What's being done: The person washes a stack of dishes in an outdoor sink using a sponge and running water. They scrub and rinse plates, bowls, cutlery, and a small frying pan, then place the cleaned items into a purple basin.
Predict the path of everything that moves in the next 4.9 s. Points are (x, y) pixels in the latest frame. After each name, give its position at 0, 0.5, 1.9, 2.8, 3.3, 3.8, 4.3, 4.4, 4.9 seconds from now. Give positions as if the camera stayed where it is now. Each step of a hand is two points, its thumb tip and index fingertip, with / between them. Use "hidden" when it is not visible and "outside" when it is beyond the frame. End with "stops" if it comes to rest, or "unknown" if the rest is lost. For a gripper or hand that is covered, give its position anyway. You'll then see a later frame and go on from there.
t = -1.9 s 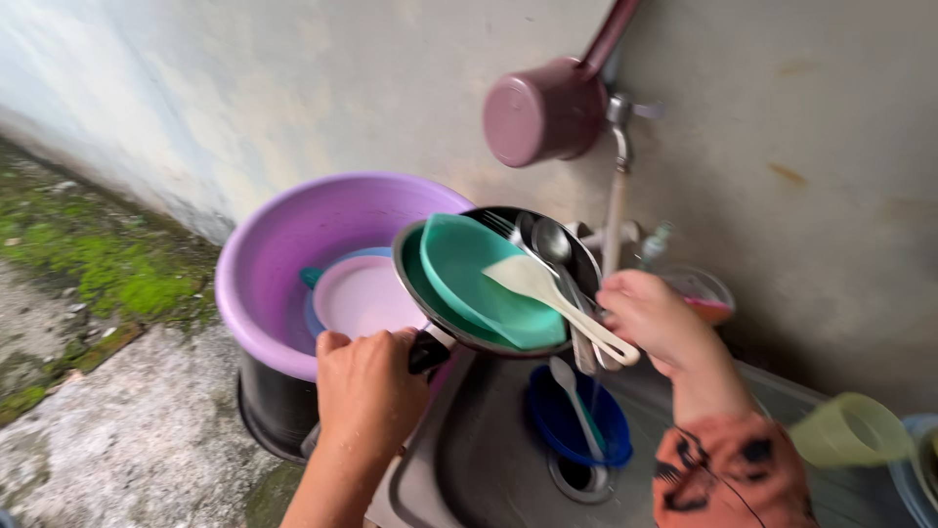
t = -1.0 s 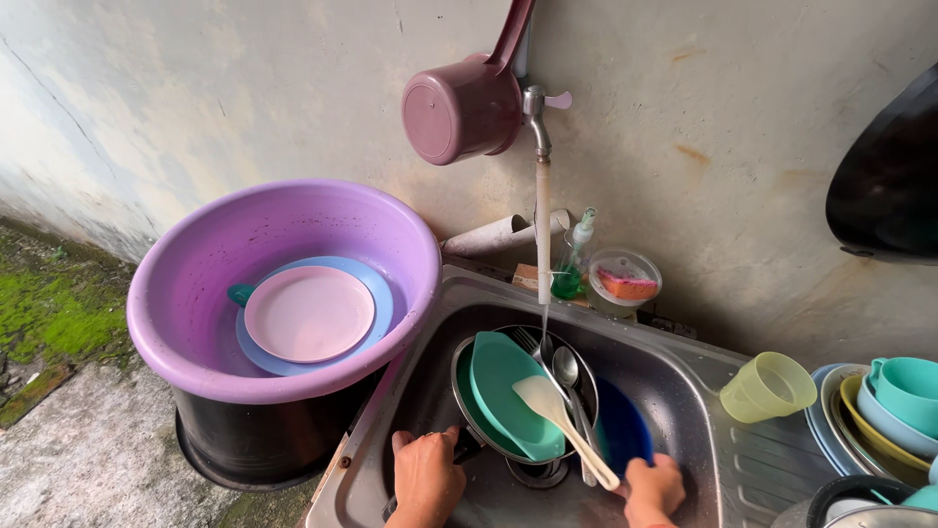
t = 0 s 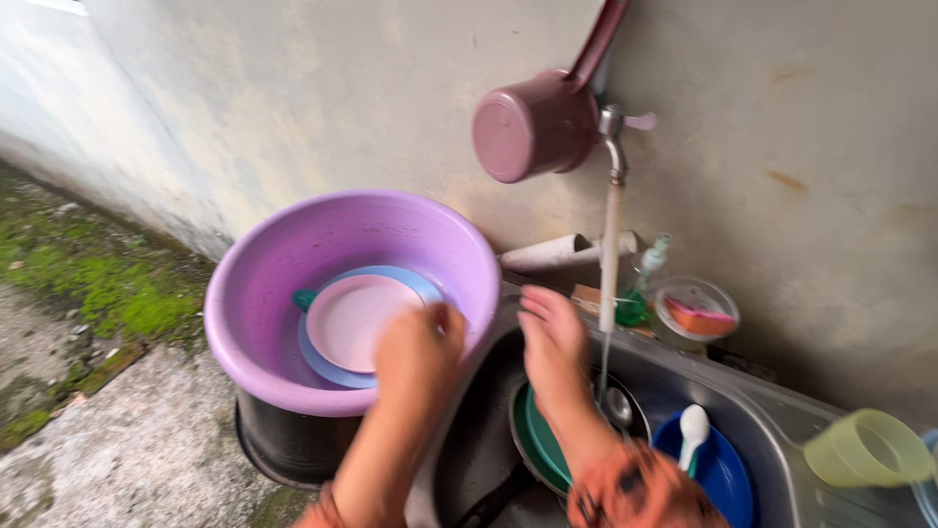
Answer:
pink plastic plate: (359, 321) (376, 323) (609, 444) (615, 433) stops
light blue plastic plate: (365, 327) (382, 330) (617, 455) (627, 449) stops
teal plastic spoon: (303, 299) (303, 299) (543, 382) (553, 371) stops
large purple basin: (352, 299) (352, 299) (352, 299) (352, 299) (352, 299) (352, 299) (380, 300) (391, 293) (501, 300)
left hand: (449, 318)/(445, 327) (333, 309)/(329, 324) (566, 442)/(524, 409) (579, 371)/(583, 357) (598, 362)/(611, 379) (515, 383)/(500, 370) (501, 435)/(471, 407) (477, 435)/(461, 417) (457, 462)/(444, 443)
right hand: (525, 319)/(529, 291) (424, 298)/(456, 306) (675, 486)/(661, 459) (608, 372)/(599, 363) (646, 373)/(636, 369) (510, 314)/(498, 314) (525, 345)/(517, 330) (544, 354)/(532, 336) (557, 375)/(545, 361)

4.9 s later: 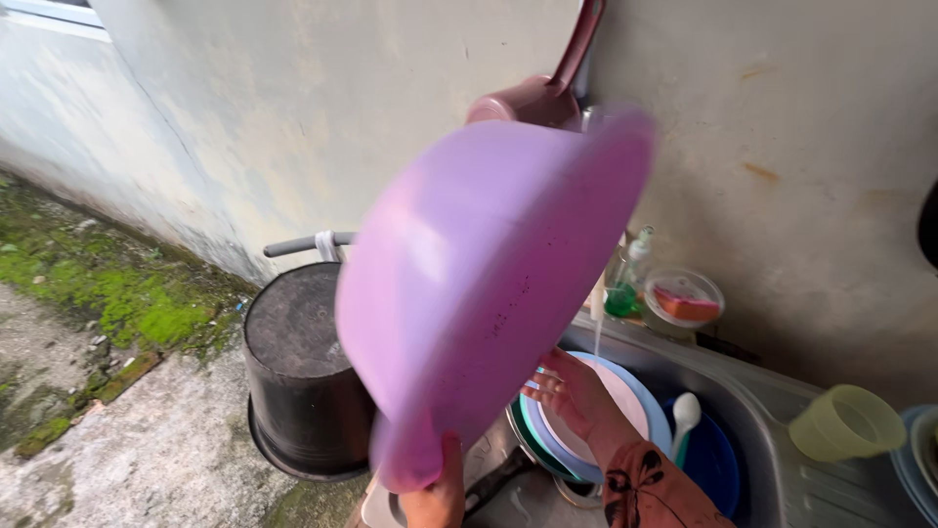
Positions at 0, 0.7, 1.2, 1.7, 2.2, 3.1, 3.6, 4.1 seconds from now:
pink plastic plate: (601, 408) (601, 408) (601, 408) (601, 408) (582, 399) (602, 408) (640, 426) (599, 423)
large purple basin: (491, 286) (311, 264) (264, 307) (275, 311) stops
orange and pink sponge: (684, 304) (684, 304) (684, 304) (666, 297) (677, 278) (573, 442) (600, 376) (626, 399)
left hand: (450, 437)/(438, 421) (373, 450)/(354, 430) (327, 368)/(326, 370) (504, 391)/(503, 382) (524, 395)/(520, 379) (530, 371)/(533, 381) (554, 381)/(559, 394) (540, 374)/(543, 389)
right hand: (546, 357)/(535, 345) (592, 395)/(588, 386) (629, 375)/(625, 366) (658, 310)/(662, 300) (663, 289)/(675, 295) (577, 443)/(563, 429) (577, 388)/(573, 375) (608, 402)/(603, 392)

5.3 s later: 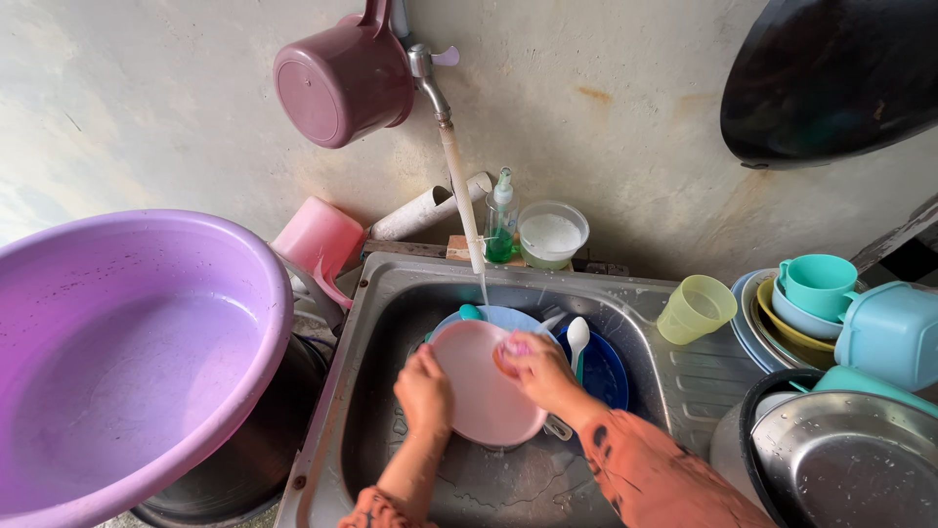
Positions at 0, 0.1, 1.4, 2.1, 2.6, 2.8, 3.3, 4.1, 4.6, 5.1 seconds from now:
white plastic spoon and teal fork: (577, 351) (577, 351) hidden (570, 347) (551, 357) (522, 353) (492, 358) (513, 354) (497, 347) (507, 348)
pink plastic plate: (488, 383) (500, 390) (528, 432) (565, 478) (533, 469) stops
orange and pink sponge: (511, 353) (505, 345) (588, 360) (582, 361) (567, 389) (537, 383) (495, 335) (516, 319) (493, 338) (534, 345)
left hand: (425, 346)/(434, 358) (437, 348)/(445, 361) (459, 401)/(464, 368) (487, 460)/(475, 468) (541, 353)/(545, 366) (527, 347)/(530, 358) (501, 363)/(505, 365) (504, 357)/(513, 384) (493, 340)/(503, 371) (512, 357)/(516, 373)
right hand: (513, 368)/(492, 359) (504, 356)/(486, 345) (591, 357)/(590, 324) (573, 371)/(590, 357) (554, 371)/(545, 365) (523, 374)/(522, 400) (502, 346)/(489, 331) (529, 320)/(515, 306) (501, 334)/(503, 338) (537, 331)/(545, 324)

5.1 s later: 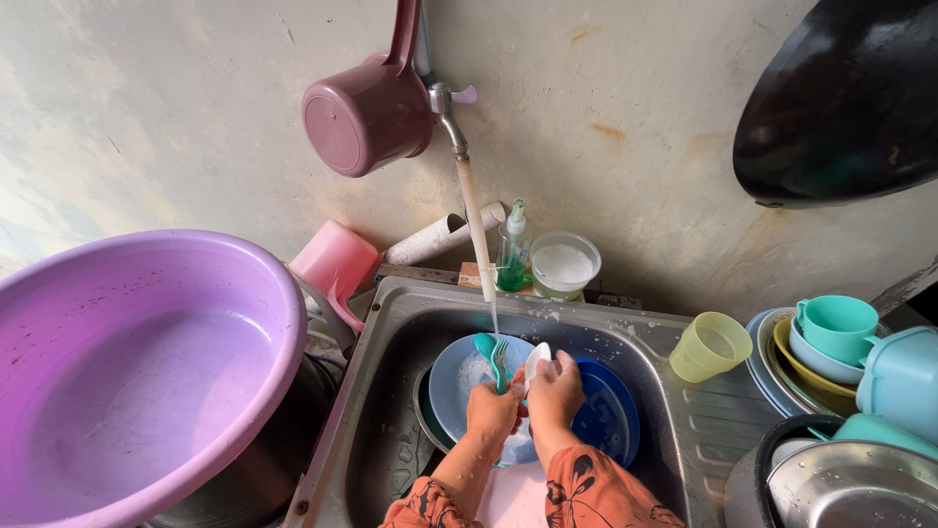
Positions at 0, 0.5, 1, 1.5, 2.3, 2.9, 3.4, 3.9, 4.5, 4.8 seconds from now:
white plastic spoon and teal fork: (516, 375) (497, 374) (501, 369) (493, 380) (516, 383) (540, 485) (499, 481) stops
teal plastic spoon: (485, 348) (485, 348) (485, 348) (485, 348) (485, 348) (485, 348) (502, 372) (489, 396) (510, 369) (527, 387)
orange and pink sponge: (544, 373) (512, 391) (517, 412) (521, 366) (530, 360) (575, 394) (520, 384) (524, 404) (503, 381) (540, 390)
left hand: (521, 385)/(525, 401) (506, 379)/(515, 378) (508, 381)/(514, 387) (515, 386)/(520, 389) (510, 359)/(524, 396) (520, 507)/(513, 501) (495, 433)/(490, 453) (489, 375)/(501, 378) (497, 363)/(501, 392) (518, 382)/(506, 385)
right hand: (547, 359)/(556, 352) (513, 384)/(499, 372) (517, 386)/(502, 374) (529, 352)/(514, 342) (541, 345)/(534, 335) (578, 384)/(565, 369) (516, 395)/(513, 377) (517, 382)/(502, 373) (501, 363)/(502, 352) (516, 356)/(518, 362)

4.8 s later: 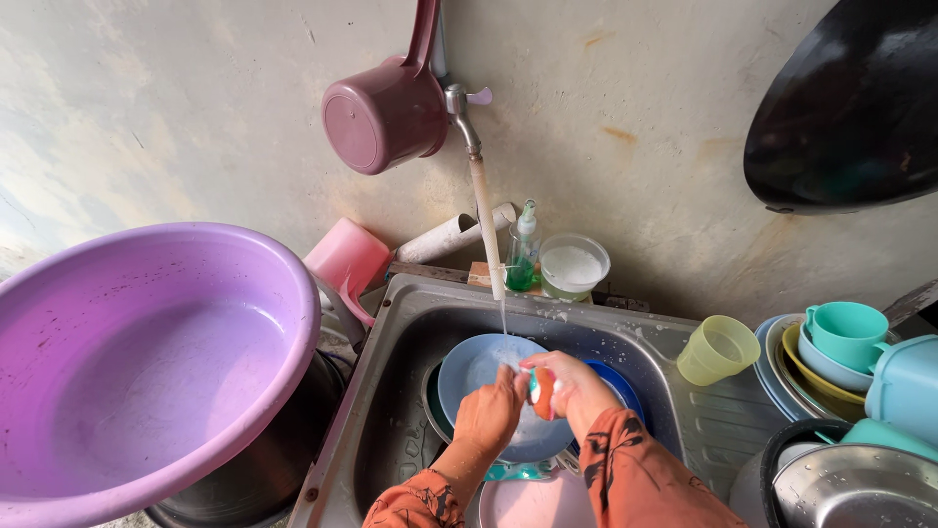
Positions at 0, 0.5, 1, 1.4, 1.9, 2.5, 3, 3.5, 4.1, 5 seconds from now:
light blue plastic plate: (503, 395) (503, 395) (503, 395) (503, 395) (507, 395) (502, 388) (532, 410) (553, 428) (546, 419) (521, 401)
teal plastic spoon: (532, 387) (499, 372) (495, 379) (552, 454) (502, 489) stops
orange and pink sponge: (544, 393) (512, 393) (508, 397) (580, 397) (561, 381) (479, 373) (505, 356) (535, 349) (534, 361) (482, 407)
left hand: (523, 384)/(511, 387) (487, 362)/(510, 363) (481, 364)/(497, 365) (548, 451)/(533, 453) (462, 405)/(438, 373) (451, 357)/(442, 356) (451, 382)/(467, 397) (465, 383)/(485, 399) (466, 370)/(483, 407) (438, 368)/(462, 393)
right hand: (522, 359)/(523, 365) (506, 401)/(501, 383) (510, 410)/(504, 390) (586, 396)/(579, 370) (566, 390)/(555, 369) (481, 397)/(474, 377) (489, 386)/(486, 351) (520, 383)/(510, 343) (531, 389)/(512, 352) (487, 430)/(462, 398)

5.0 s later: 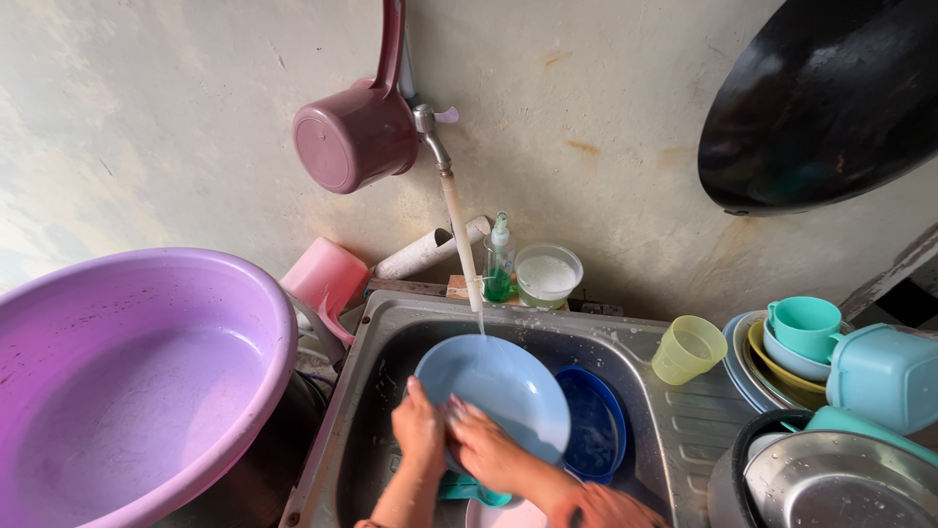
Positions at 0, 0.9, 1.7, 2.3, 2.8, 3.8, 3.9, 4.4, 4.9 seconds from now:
cream rice paddle: hidden hidden hidden hidden hidden (501, 428) (501, 428) (497, 426) (477, 376)
light blue plastic plate: (491, 405) (484, 417) (506, 406) (483, 413) (502, 428) (535, 527) (506, 523) (536, 503) hidden
orange and pink sponge: (459, 415) (551, 383) (501, 408) (535, 365) (500, 348) (593, 497) (587, 499) (555, 377) (544, 288)
left hand: (415, 380)/(440, 403) (417, 390)/(432, 403) (435, 372)/(459, 371) (403, 391)/(431, 392) (430, 394)/(456, 404) outside outside (518, 434)/(508, 419) (489, 433)/(476, 391)
right hand: (465, 438)/(439, 407) (539, 414)/(533, 393) (503, 446)/(477, 411) (533, 365)/(529, 345) (491, 357)/(483, 344) (590, 512)/(562, 482) (579, 518)/(551, 485) (549, 361)/(545, 359) (532, 279)/(522, 278)

